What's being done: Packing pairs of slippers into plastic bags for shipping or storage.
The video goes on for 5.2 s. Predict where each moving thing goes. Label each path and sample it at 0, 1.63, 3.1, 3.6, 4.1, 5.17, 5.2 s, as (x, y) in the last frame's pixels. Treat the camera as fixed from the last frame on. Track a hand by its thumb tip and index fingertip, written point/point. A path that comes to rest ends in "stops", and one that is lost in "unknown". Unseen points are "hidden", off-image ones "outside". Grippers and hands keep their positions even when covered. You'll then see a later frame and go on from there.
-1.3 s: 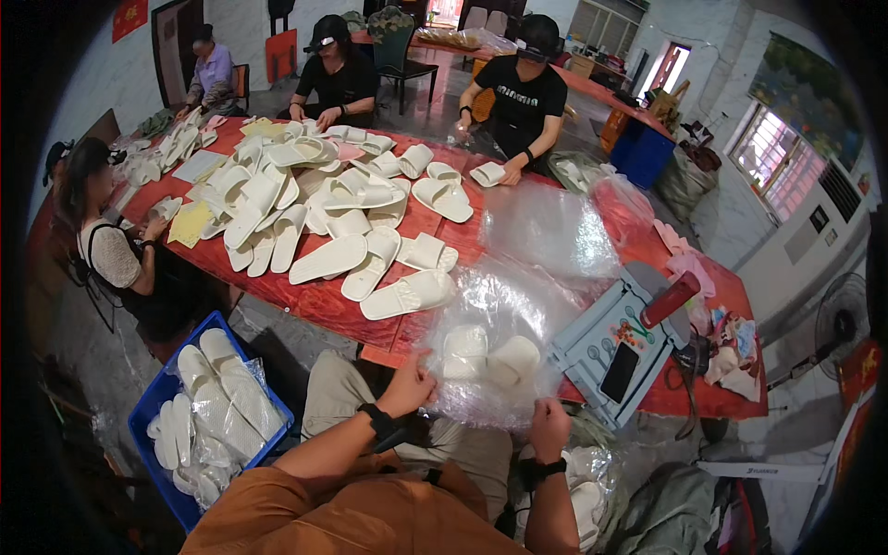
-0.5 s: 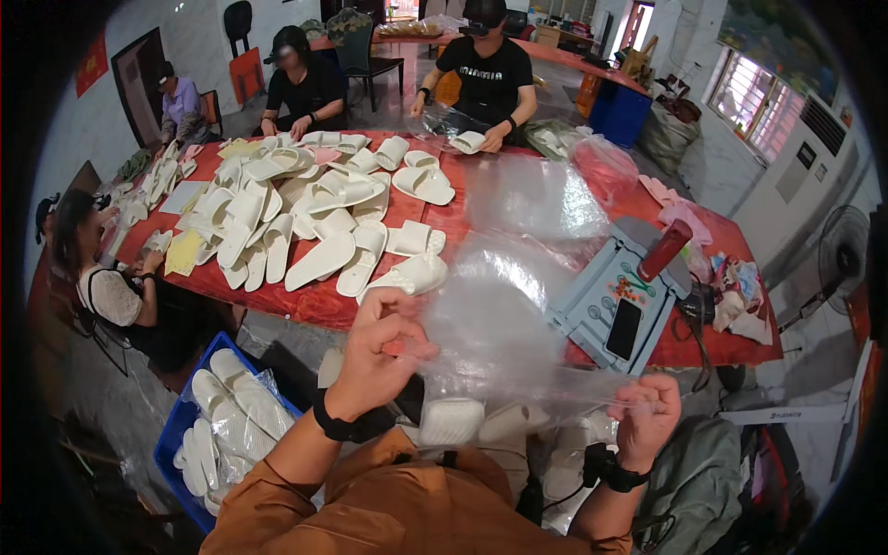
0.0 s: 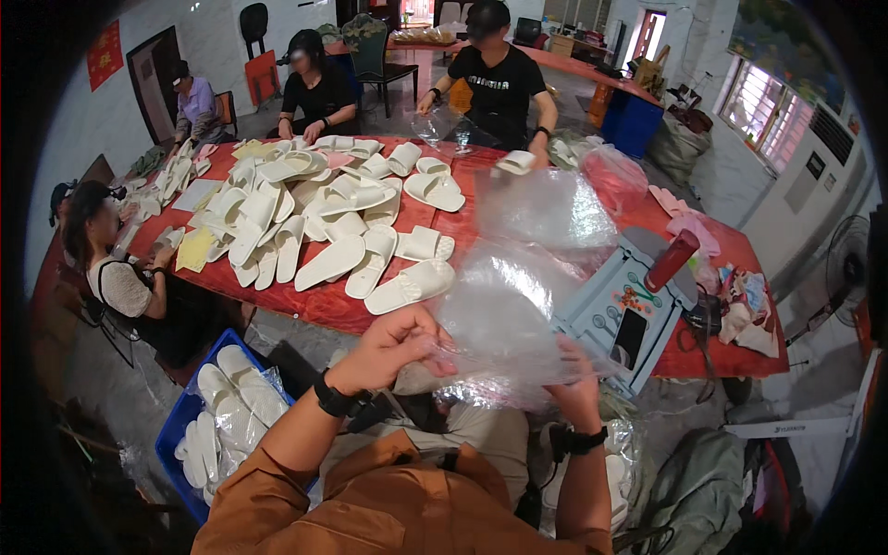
clear bag holding a pair of white slippers: (497, 368) (480, 364) (211, 406) (220, 500) stops
white slide slipper: (409, 286) (409, 286) (409, 286) (409, 286) (409, 286) (416, 258) (415, 257)
white slide slipper: (420, 246) (420, 246) (420, 246) (420, 246) (420, 246) (456, 239) (459, 233)
left hand: (429, 338)/(431, 340) (434, 374)/(429, 374) (213, 434)/(216, 430) (248, 491)/(257, 487) (338, 347)/(320, 327) (410, 259)/(410, 259) (409, 255)/(412, 256)
right hand: (540, 384)/(560, 344) (550, 419)/(551, 409) (463, 414)/(461, 414) (463, 432)/(462, 424) (464, 427)/(463, 429) (477, 414)/(478, 404) (479, 407)/(480, 397)

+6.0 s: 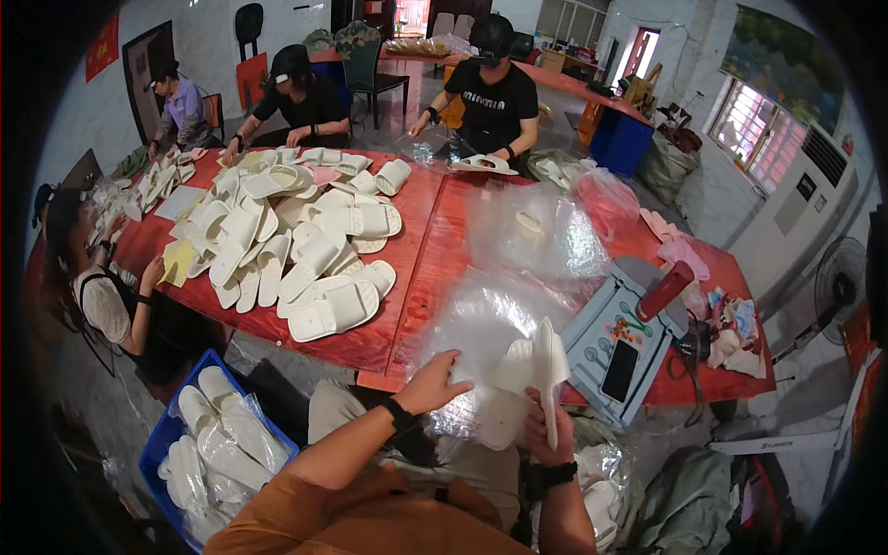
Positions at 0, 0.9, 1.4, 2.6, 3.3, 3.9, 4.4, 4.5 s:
white slide slipper: (549, 377) (526, 382) (525, 386) (472, 443) (475, 429) (473, 429) (490, 408) (496, 406)
white slide slipper: (506, 393) (459, 389) (475, 394) (464, 376) (450, 369) (437, 373) (415, 394) (417, 393)
left hand: (470, 380)/(457, 347) (444, 369)/(459, 371) (468, 387)/(472, 373) (452, 394)/(452, 369) (433, 373)/(427, 360) (435, 392)/(433, 382) (407, 379)/(431, 370) (408, 377)/(433, 371)
right hand: (551, 399)/(532, 393) (529, 412)/(536, 404) (522, 412)/(522, 413) (481, 437)/(483, 436) (477, 435)/(479, 432) (478, 442)/(483, 437) (494, 443)/(503, 439) (499, 441)/(507, 438)

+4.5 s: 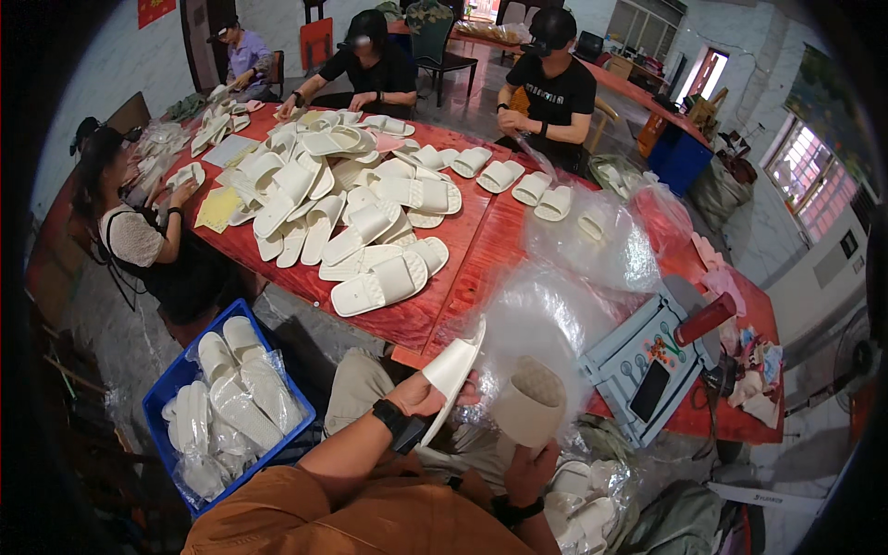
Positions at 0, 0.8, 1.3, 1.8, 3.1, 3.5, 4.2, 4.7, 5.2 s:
white slide slipper: (529, 404) (553, 407) (545, 398) (570, 395) (576, 463) (534, 441) (556, 431) (571, 443) (550, 451)
white slide slipper: (452, 377) (442, 399) (490, 416) (479, 389) (550, 483) (504, 481) (504, 455) (523, 460) (516, 487)
clear plastic bag: hidden hidden hidden (528, 341) (523, 366) (530, 360) (519, 349) stops
left hand: (447, 360)/(472, 357) (446, 406)/(463, 401) (463, 405)/(468, 367) (471, 396)/(478, 386) (501, 369)/(501, 365) (516, 392)/(508, 394) (500, 406)/(502, 394) (496, 386)/(504, 372) (503, 420)/(519, 388)
right hand: (526, 439)/(533, 438) (554, 434)/(554, 422) (546, 429)/(544, 407) (570, 418)/(567, 413) (585, 462)/(579, 456) (524, 477)/(525, 465) (530, 458)/(536, 454) (544, 459)/(553, 454) (537, 479)/(542, 466)

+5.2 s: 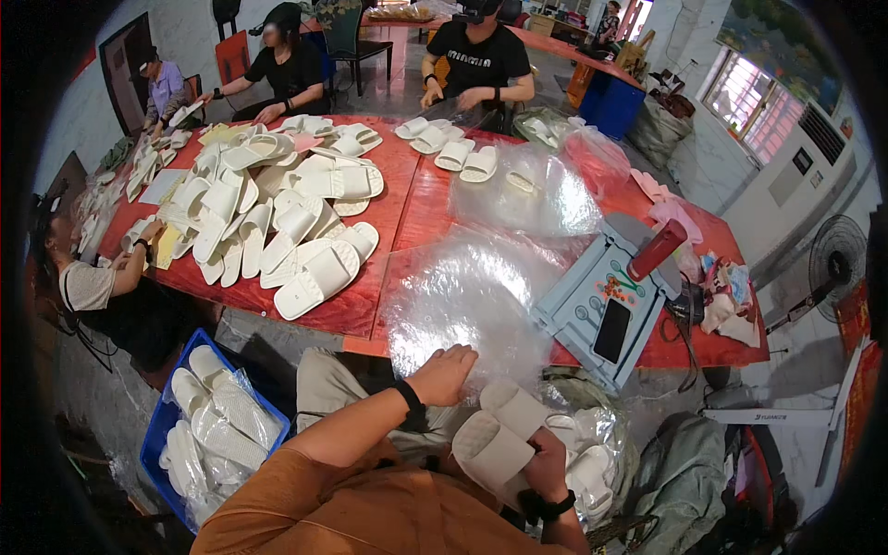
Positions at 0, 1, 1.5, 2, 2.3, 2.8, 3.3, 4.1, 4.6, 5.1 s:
white slide slipper: (518, 412) (538, 398) (517, 368) (485, 331) (496, 328) (492, 333) (496, 428) (492, 406) (391, 450) (111, 365)
white slide slipper: (493, 455) (484, 421) (458, 378) (445, 356) (448, 332) (446, 338) (429, 423) (439, 397) (333, 461) (100, 396)
clear plastic bag: (465, 319) (464, 330) (471, 345) (466, 335) (469, 330) (472, 354) (483, 388) (475, 379) (371, 426) (112, 372)
left hand: (467, 390)/(475, 355) (480, 378)/(496, 354) (499, 403)/(525, 391) (505, 434)/(526, 428) (452, 418)/(472, 399) (427, 402)/(428, 397) (412, 352)/(407, 348) (435, 341)/(431, 324) (367, 400)/(357, 392) (123, 422)/(115, 427)
right hand: (511, 442)/(513, 429) (511, 425)/(515, 415) (492, 408)/(500, 403) (470, 367)/(479, 360) (467, 385)/(474, 368) (550, 416)/(560, 392) (612, 397)/(610, 392) (549, 379)/(558, 374) (545, 389)/(542, 377) (491, 409)/(494, 401)

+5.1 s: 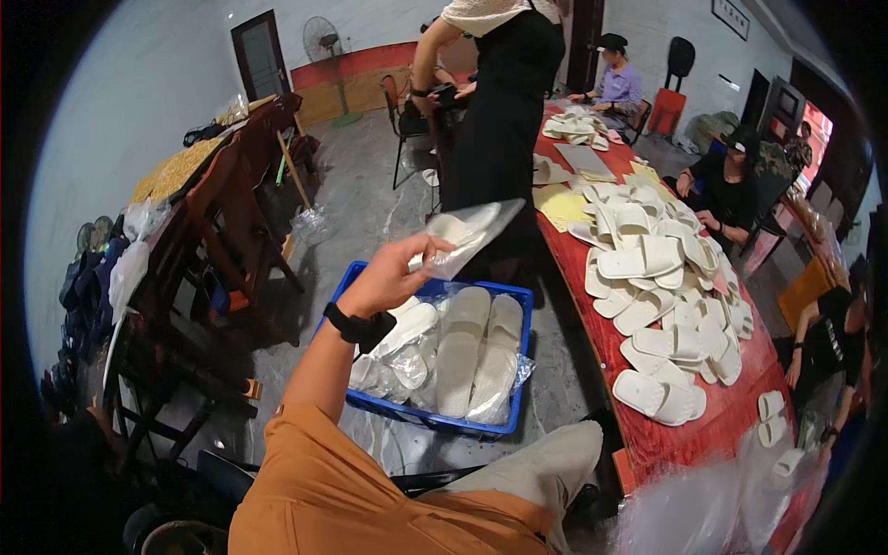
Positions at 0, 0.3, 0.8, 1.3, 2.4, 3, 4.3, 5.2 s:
white slide slipper: (472, 233) (379, 304) (379, 304) (379, 304) (379, 304) (379, 304) (379, 304) hidden
white slide slipper: (444, 239) (367, 305) (367, 305) (367, 305) (367, 305) (367, 305) (367, 305) hidden
clear plastic bag: (465, 236) (372, 306) stops
white slide slipper: (653, 397) (653, 397) (653, 397) (653, 397) outside (689, 534) (677, 538) outside
white slide slipper: (669, 343) (669, 343) (669, 343) (669, 343) outside (648, 513) (664, 522) outside
clear plastic bag: hidden hidden hidden hidden hidden hidden (691, 501) (671, 534)
left hand: (436, 278)/(425, 272) (402, 372)/(400, 367) (402, 367)/(389, 339) (485, 336)/(486, 325) outside/(657, 553) (644, 496)/(654, 478) (650, 527)/(650, 525) (664, 535)/(662, 531)
right hand: outside outside outside outside outside/(663, 549) outside/(667, 554) (663, 540)/(671, 538) outside

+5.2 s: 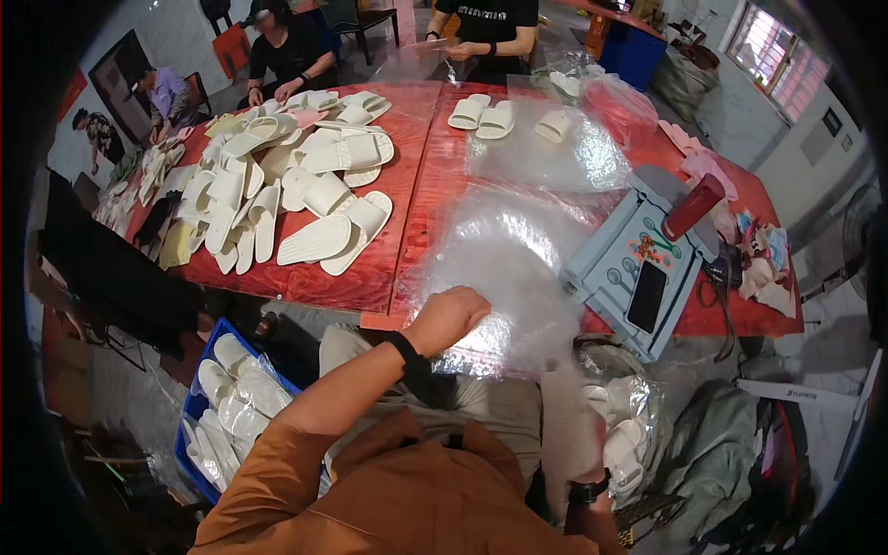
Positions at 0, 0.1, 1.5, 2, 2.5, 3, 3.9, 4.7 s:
white slide slipper: (569, 423) (544, 381) (509, 291) (512, 306) (502, 309) (506, 332) (507, 311) (505, 329)
white slide slipper: (558, 451) (518, 434) (470, 312) (474, 327) (457, 324) (449, 332) (452, 300) (468, 322)
clear plastic bag: (499, 298) (499, 296) (489, 308) (494, 318) (483, 339) (483, 362) (482, 308) (486, 325)
left hand: (488, 311)/(485, 309) (492, 323)/(492, 319) (482, 427)/(483, 400) (455, 372)/(459, 381) (414, 365)/(418, 370) (387, 341)/(388, 321) (426, 293)/(410, 254) (435, 304)/(441, 290)
right hand: (553, 407)/(553, 391) (529, 413)/(536, 387) (490, 323)/(504, 303) (597, 397)/(594, 394) (540, 361)/(548, 337) (572, 378)/(582, 332) (564, 301)/(585, 273) (520, 335)/(534, 318)

